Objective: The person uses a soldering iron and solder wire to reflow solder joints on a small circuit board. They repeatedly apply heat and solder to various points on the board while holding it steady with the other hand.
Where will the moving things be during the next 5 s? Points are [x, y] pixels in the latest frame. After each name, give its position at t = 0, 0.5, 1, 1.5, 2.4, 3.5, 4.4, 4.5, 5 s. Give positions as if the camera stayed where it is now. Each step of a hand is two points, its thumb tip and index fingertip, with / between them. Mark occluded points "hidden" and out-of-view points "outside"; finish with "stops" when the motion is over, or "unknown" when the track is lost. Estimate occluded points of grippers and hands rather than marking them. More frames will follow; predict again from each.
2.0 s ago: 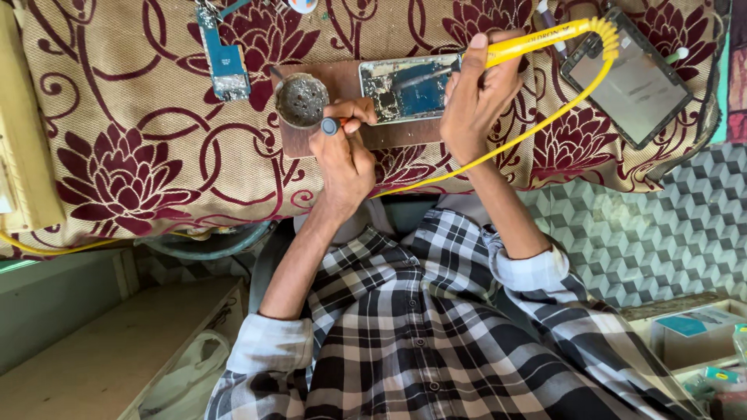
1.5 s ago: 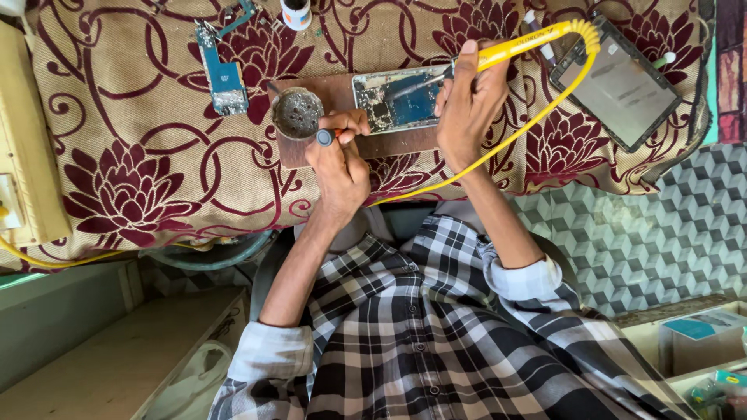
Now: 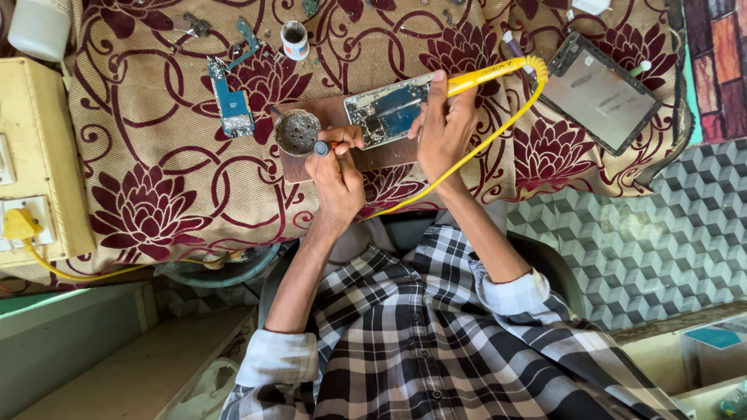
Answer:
yellow soldering iron: [455, 84] [455, 88] [484, 99] [527, 103] [521, 127] [523, 117] [523, 121] [518, 122] [517, 118]
orange and black screwdriver: [331, 146] [332, 147] [337, 135] [356, 124] [396, 120] [391, 126] [484, 168] [453, 174] [395, 128]
white phone chassis: [392, 112] [392, 112] [397, 109] [397, 124] [409, 133] [399, 126] stops
blue phone circuit board: [392, 112] [393, 113] [394, 110] [403, 127] [426, 133] [399, 119] [397, 125] stops
left hand: [339, 148]/[347, 145] [338, 145]/[349, 143] [337, 143]/[348, 133] [367, 124]/[383, 130] [396, 125]/[414, 118] [390, 165]/[418, 138] [490, 184]/[504, 169] [478, 195]/[475, 201] [396, 126]/[411, 131]
right hand: [436, 78]/[433, 88] [435, 82]/[430, 90] [486, 82]/[478, 102] [540, 97]/[518, 104] [529, 122]/[515, 115] [537, 118]/[520, 111] [539, 115]/[520, 111] [532, 113]/[515, 112] [536, 112]/[514, 110]

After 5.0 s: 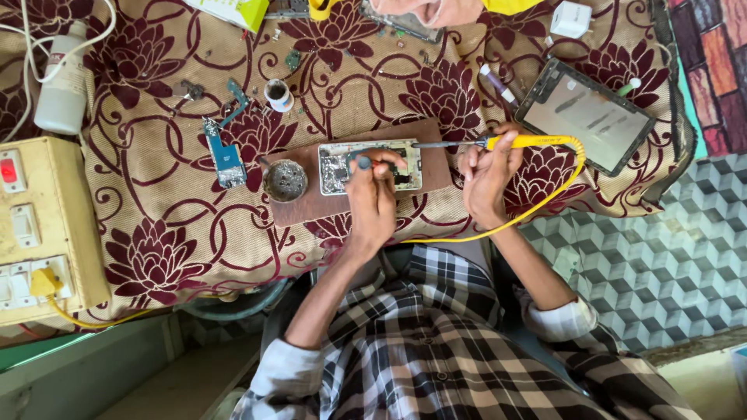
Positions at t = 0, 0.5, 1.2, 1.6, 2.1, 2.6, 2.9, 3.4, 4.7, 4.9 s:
orange and black screwdriver: [371, 165] [369, 147] [368, 148] [368, 148] [365, 191] [372, 150] [386, 152] [371, 153] [347, 118] [357, 145]
blue phone circuit board: [366, 165] [379, 160] [376, 160] [374, 161] [374, 161] [381, 159] [386, 162] hidden [383, 155] [385, 158]
left hand: [372, 163]/[388, 166] [377, 149]/[394, 154] [375, 148]/[387, 154] [376, 151]/[392, 162] [377, 187]/[369, 191] [375, 173]/[358, 134] [380, 173]/[375, 144] [365, 170]/[355, 176] [352, 136]/[363, 138] [363, 146]/[377, 143]

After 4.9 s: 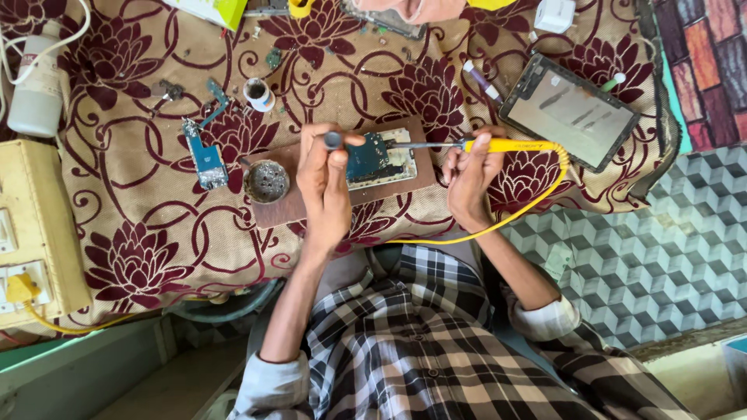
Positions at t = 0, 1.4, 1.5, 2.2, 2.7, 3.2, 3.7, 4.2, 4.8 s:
yellow soldering iron: [477, 146] [469, 142] [468, 142] [468, 144] [467, 151] stops
orange and black screwdriver: [334, 144] [369, 170] [372, 173] [370, 173] [373, 177] stops
left hand: [340, 145]/[355, 141] [364, 165]/[375, 151] [367, 168]/[377, 152] [365, 168]/[375, 151] [365, 173]/[377, 152] stops
right hand: [487, 136]/[473, 140] [474, 129]/[468, 140] [472, 129]/[466, 138] [473, 130]/[469, 140] [475, 138]/[470, 146] stops

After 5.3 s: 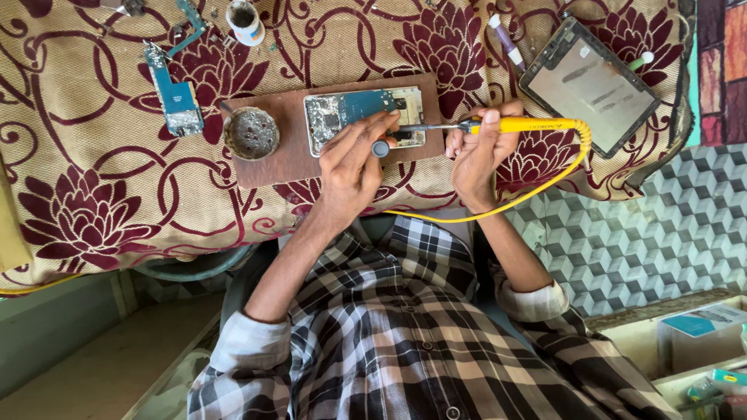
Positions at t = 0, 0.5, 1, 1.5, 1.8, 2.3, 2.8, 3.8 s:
yellow soldering iron: [484, 125] [479, 129] [480, 132] [480, 134] [481, 138] [475, 145] [478, 135] [479, 131]
right hand: [495, 113]/[490, 120] [487, 117]/[485, 121] [490, 122]/[488, 126] [490, 123]/[488, 127] [492, 126]/[490, 128] [475, 135]/[476, 135] [485, 128]/[482, 130] [489, 113]/[488, 118]

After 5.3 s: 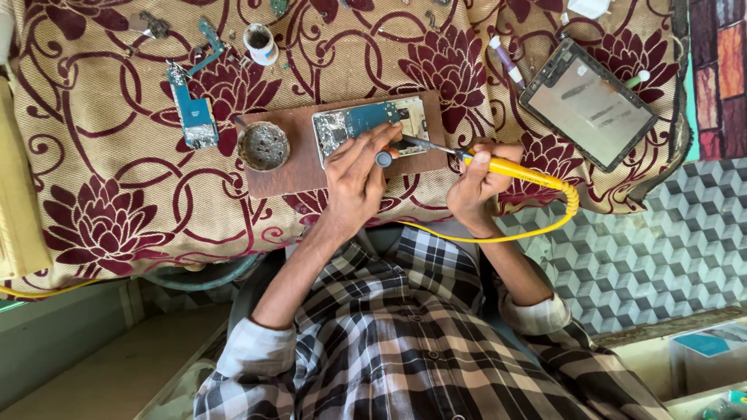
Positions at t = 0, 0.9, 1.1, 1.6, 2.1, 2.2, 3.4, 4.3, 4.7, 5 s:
yellow soldering iron: [480, 161] [487, 149] [487, 147] [493, 143] stops
right hand: [484, 151]/[482, 151] [500, 139]/[498, 138] [499, 135]/[494, 136] [507, 135]/[502, 126] [502, 132]/[496, 134] stops

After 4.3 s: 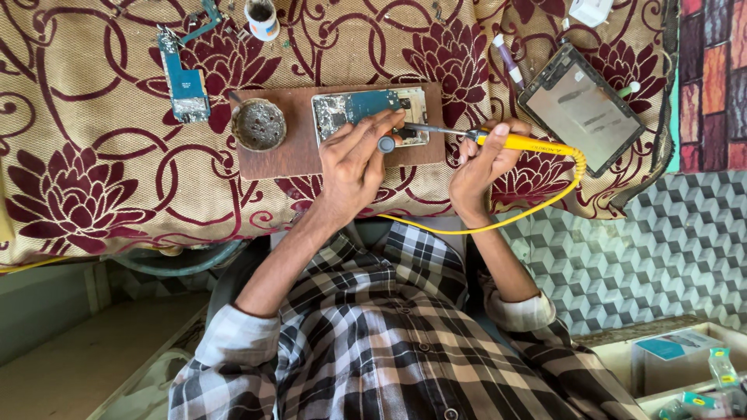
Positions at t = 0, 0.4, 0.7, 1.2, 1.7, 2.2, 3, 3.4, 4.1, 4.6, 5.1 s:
yellow soldering iron: [490, 139] [490, 138] [491, 136] [489, 135] [494, 139] [515, 127] [479, 156] [435, 161] [411, 125] [395, 112] [396, 29]
orange and black screwdriver: [390, 140] [389, 140] [390, 138] [389, 138] [395, 136] [399, 148] [261, 166] [286, 155] [302, 164] [294, 154] [299, 154]
left hand: [379, 134]/[397, 111] [378, 133]/[396, 112] [380, 136]/[397, 113] [379, 133]/[396, 109] [381, 134]/[402, 111] [380, 138]/[404, 122] [268, 170]/[273, 147] [287, 150]/[302, 140] [298, 169]/[307, 142] [293, 156]/[300, 138] [296, 162]/[307, 137]
right hand: [505, 128]/[495, 131] [504, 125]/[494, 129] [507, 126]/[496, 129] [503, 124]/[495, 127] [507, 127]/[497, 132] [531, 121]/[518, 115] [497, 152]/[478, 146] [437, 155]/[435, 146] [401, 116]/[401, 116] [382, 98]/[385, 116] [383, 13]/[384, 36]

